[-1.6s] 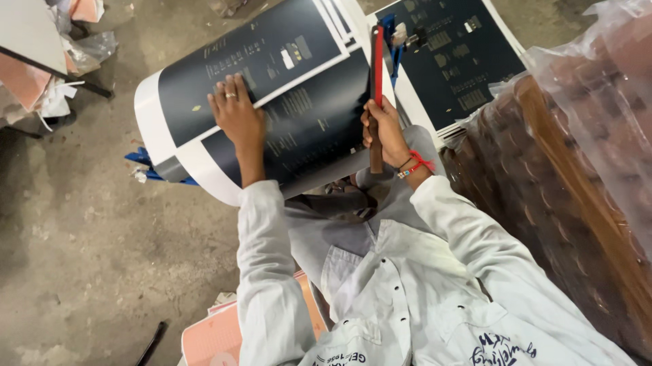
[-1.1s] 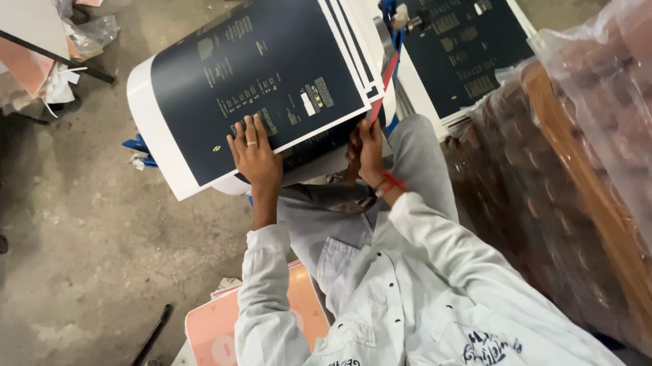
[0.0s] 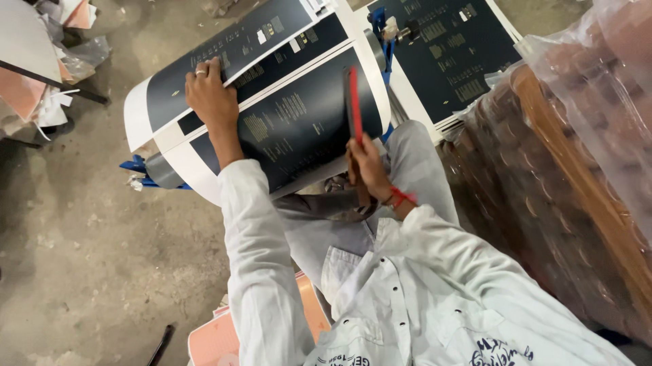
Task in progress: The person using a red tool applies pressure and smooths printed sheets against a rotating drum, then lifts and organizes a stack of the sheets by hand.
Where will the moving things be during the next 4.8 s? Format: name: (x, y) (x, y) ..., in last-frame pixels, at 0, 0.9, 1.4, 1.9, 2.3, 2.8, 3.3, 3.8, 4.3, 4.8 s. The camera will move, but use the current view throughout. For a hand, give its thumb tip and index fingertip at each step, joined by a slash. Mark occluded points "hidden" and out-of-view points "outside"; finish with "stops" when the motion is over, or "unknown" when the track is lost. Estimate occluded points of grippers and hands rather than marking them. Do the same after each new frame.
red knife with wooden handle: (354, 132) (326, 154) (363, 105) (312, 164) (336, 157) (406, 234) (415, 236) stops
stack of dark printed sheets: (229, 51) (242, 94) (236, 62) (240, 83) (248, 91) (253, 104) (278, 122) (280, 135) (318, 151) (325, 143)
large roll of dark printed sheets: (285, 122) (306, 162) (290, 135) (326, 150) (312, 164) hidden hidden hidden hidden hidden
left hand: (220, 81)/(214, 47) (286, 161)/(252, 133) (248, 97)/(227, 62) (268, 151)/(256, 125) (276, 153)/(268, 129) (276, 149)/(272, 123) (315, 206)/(311, 179) (338, 253)/(322, 214) (244, 234)/(245, 235) (247, 274)/(262, 262)
right hand: (351, 140)/(350, 147) (323, 163)/(326, 173) (360, 110)/(355, 119) (315, 176)/(313, 181) (339, 168)/(341, 175) (419, 238)/(417, 227) (449, 98)/(425, 108) (389, 150)/(389, 140) (443, 197)/(440, 189) (429, 183)/(422, 170)

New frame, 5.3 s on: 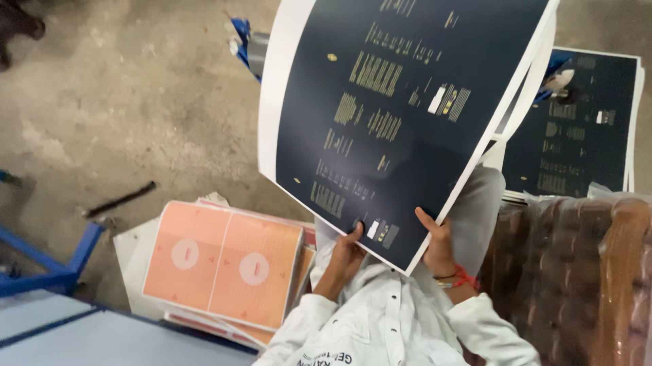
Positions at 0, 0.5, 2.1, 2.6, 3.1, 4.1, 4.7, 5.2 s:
red knife with wooden handle: (438, 272) (438, 272) (438, 272) (438, 272) (438, 272) hidden (441, 296) (519, 342)
stack of dark printed sheets: (397, 102) (400, 99) (326, 162) (392, 124) (423, 113) (391, 142) (359, 165) (371, 171)
left hand: (359, 224)/(364, 219) (356, 222)/(359, 213) (187, 238)/(201, 225) (273, 190)/(293, 181) (299, 162)/(308, 154) (426, 216)/(425, 206) (449, 234)/(456, 219) (459, 247)/(466, 232)
right hand: (422, 210)/(421, 203) (479, 96)/(471, 92) outside outside outside (394, 290)/(398, 279) (445, 310)/(459, 306) (523, 361)/(544, 354)

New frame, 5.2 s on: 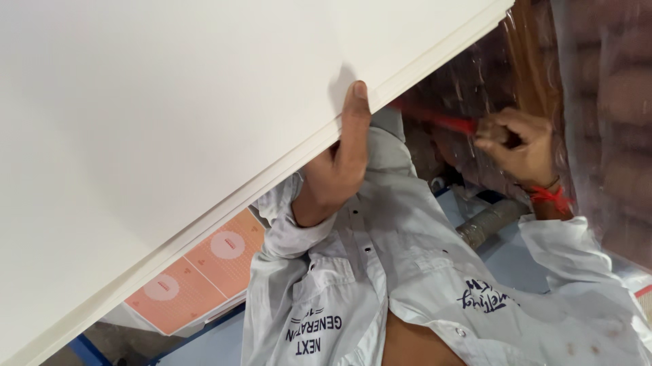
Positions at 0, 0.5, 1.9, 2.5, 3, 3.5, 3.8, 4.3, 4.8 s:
red knife with wooden handle: (464, 125) (589, 30) hidden (354, 138) (346, 131) (333, 129) (317, 137) (291, 151) (309, 152)
stack of dark printed sheets: (194, 102) (213, 94) outside outside outside outside outside outside outside
left hand: (363, 104)/(358, 80) (339, 131)/(325, 117) (266, 74)/(260, 67) (286, 82)/(304, 94) (309, 87)/(308, 75) (318, 77)/(330, 76) (329, 85)/(343, 86) (326, 87)/(341, 90) (331, 93)/(343, 74)
right hand: (474, 139)/(487, 118) (577, 82)/(582, 76) outside (378, 128)/(381, 112) (375, 118)/(371, 100) (354, 123)/(342, 110) (372, 100)/(361, 86) (343, 130)/(334, 112) (430, 14)/outside

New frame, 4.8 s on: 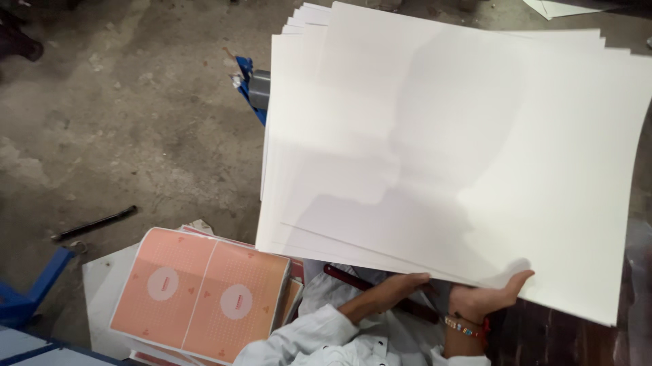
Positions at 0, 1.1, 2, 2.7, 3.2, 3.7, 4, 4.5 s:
stack of dark printed sheets: (448, 158) (623, 183) (442, 172) (422, 169) (393, 190) (388, 155) (386, 153) (392, 165)
left hand: (425, 270)/(437, 268) (343, 187)/(411, 202) (272, 154)/(255, 156) (287, 137)/(276, 135) (245, 129)/(248, 109) (270, 128)/(249, 106) (292, 88)/(273, 43) (386, 129)/(378, 90)
right hand: (530, 278)/(512, 243) (542, 192)/(612, 143) (524, 198)/(568, 188) (539, 177)/(554, 186) (537, 200)/(583, 180) (526, 195)/(548, 174) (517, 190)/(522, 178) (500, 233)/(510, 241)

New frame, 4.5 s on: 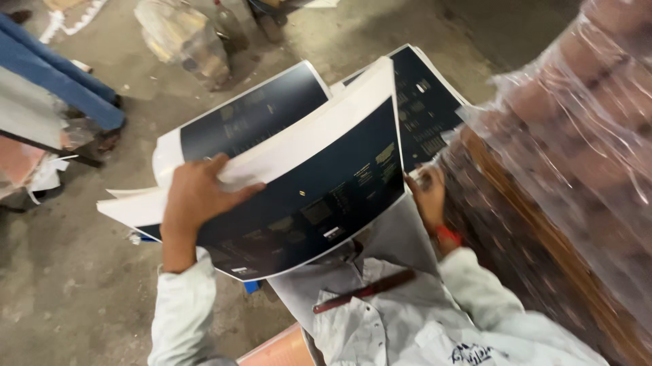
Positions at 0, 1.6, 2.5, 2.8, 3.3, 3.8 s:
stack of dark printed sheets: (290, 198) (273, 144) (331, 193) (319, 208) (337, 236) (341, 223)
left hand: (254, 184)/(226, 164) (339, 208)/(335, 207) (364, 241)/(373, 236) (256, 312)/(272, 315) (178, 297)/(177, 278) (181, 297)/(197, 287)

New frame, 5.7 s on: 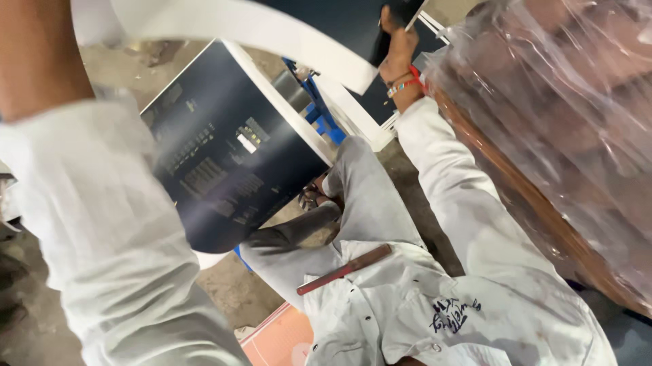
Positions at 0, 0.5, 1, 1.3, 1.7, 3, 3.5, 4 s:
stack of dark printed sheets: (306, 25) (380, 5) (365, 38) (372, 48) (365, 47) stops
right hand: (389, 3)/outside (392, 21)/(390, 30) (394, 83)/(408, 100) (391, 90)/(396, 100) (379, 114)/(371, 117) (354, 115)/(351, 116) (353, 119)/(346, 120) (331, 178)/(331, 182)

